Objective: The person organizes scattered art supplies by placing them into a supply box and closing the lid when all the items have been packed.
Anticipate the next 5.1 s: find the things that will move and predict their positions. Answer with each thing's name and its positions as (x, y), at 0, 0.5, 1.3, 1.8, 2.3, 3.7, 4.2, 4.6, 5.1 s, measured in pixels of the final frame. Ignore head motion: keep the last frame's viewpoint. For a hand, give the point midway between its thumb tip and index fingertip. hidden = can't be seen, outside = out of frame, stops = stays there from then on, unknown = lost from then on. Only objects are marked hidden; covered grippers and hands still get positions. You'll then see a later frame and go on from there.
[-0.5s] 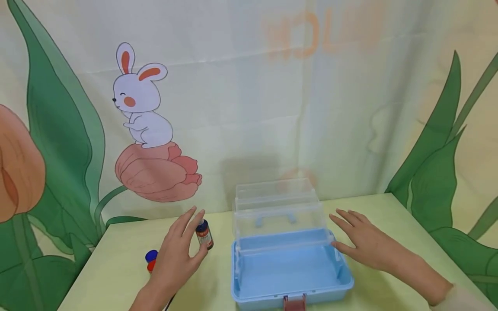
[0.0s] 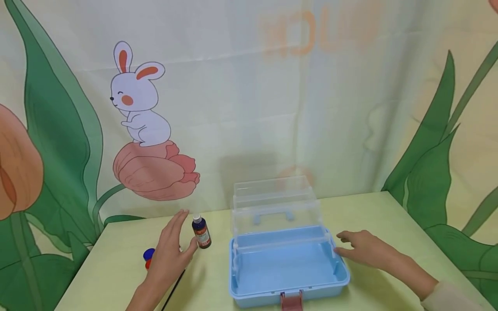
dark blue squeeze bottle with white nozzle: (201, 232) (201, 232) (202, 232) (202, 232) (205, 227) (210, 220) (220, 219) (233, 223) (245, 228)
left hand: (194, 217) (196, 215) (200, 216) (201, 218) (206, 216) (210, 208) (219, 208) (233, 212) (244, 218)

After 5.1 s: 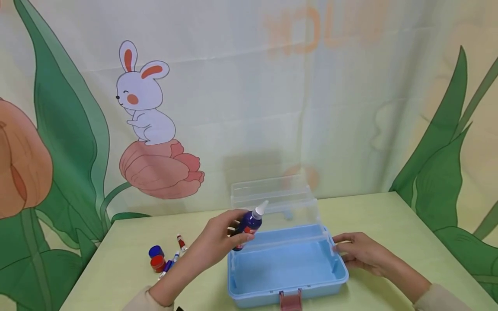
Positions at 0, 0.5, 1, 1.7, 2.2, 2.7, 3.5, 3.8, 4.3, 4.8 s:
dark blue squeeze bottle with white nozzle: (247, 227) (246, 232) (245, 234) (256, 236) (275, 243) (282, 255) (280, 262) (281, 265) (281, 269) (283, 274)
left hand: (248, 217) (247, 225) (243, 229) (256, 232) (272, 239) (277, 248) (275, 258) (275, 260) (275, 262) (279, 250)

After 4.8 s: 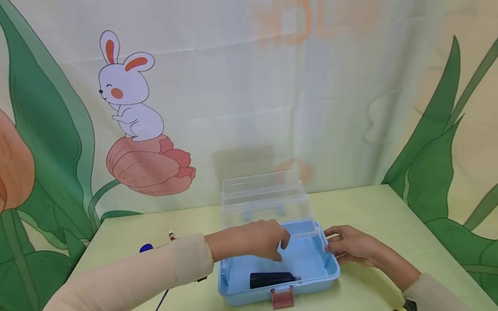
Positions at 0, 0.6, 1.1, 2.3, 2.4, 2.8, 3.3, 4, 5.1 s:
small red-lidded paint pot: hidden hidden (149, 262) (151, 264) (151, 265) (150, 259) (151, 255) (153, 252) (164, 244)
left hand: (271, 246) (234, 224) (198, 225) (159, 245) (159, 245) (161, 248) (160, 243) (161, 239) (171, 233)

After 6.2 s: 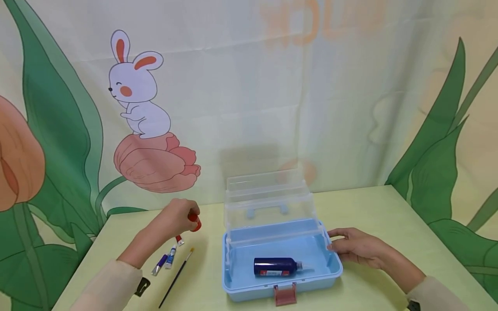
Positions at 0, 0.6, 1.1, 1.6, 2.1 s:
small red-lidded paint pot: (195, 223) (215, 200) (225, 190) (231, 185) (232, 179)
left hand: (199, 214) (216, 194) (225, 185) (230, 180) (229, 174)

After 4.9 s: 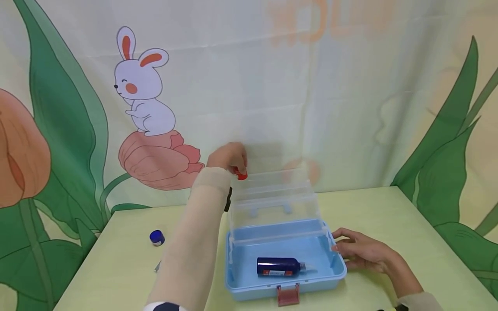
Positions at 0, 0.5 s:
small red-lidded paint pot: (242, 175) (239, 185)

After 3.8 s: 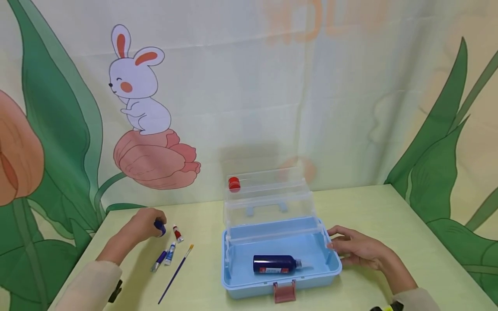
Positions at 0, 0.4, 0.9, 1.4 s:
small blue-lidded paint pot: (160, 226) (167, 217) (191, 193) (202, 186)
left hand: (169, 221) (176, 213) (197, 191) (206, 185)

